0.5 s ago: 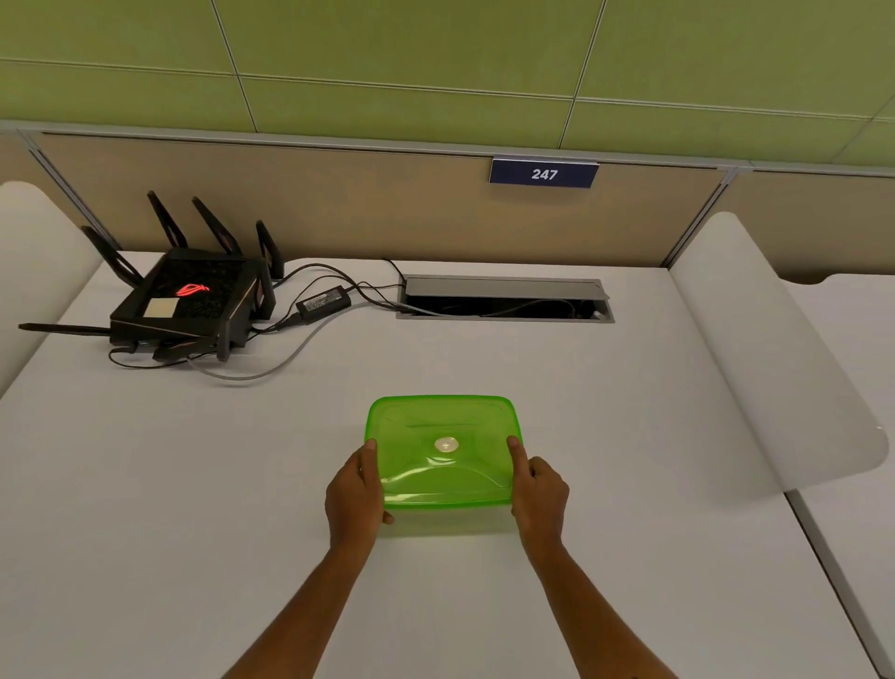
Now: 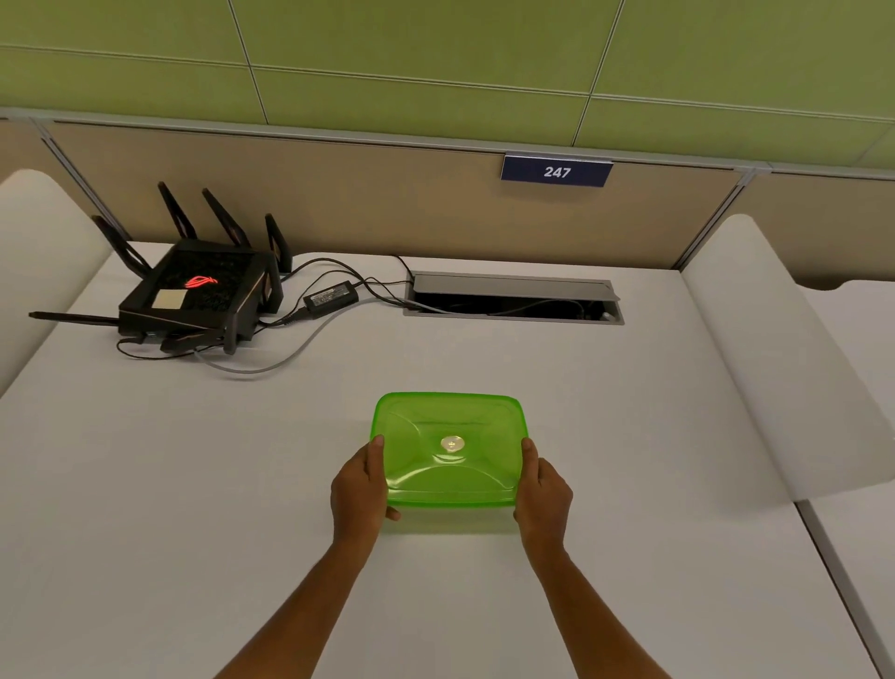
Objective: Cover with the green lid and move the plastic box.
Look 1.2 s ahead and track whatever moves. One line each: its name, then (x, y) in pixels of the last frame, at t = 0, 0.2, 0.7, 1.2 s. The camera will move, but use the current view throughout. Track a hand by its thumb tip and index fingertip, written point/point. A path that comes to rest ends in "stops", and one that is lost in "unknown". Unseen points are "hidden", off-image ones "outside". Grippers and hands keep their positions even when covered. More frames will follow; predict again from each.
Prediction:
clear plastic box with green lid: (450, 456) (452, 455) (459, 374) (460, 332)
left hand: (375, 438)/(393, 457) (376, 437)/(389, 464) (392, 354)/(405, 381) (399, 319)/(410, 341)
right hand: (530, 442)/(529, 491) (530, 443)/(530, 490) (529, 367)/(527, 404) (524, 329)/(521, 357)

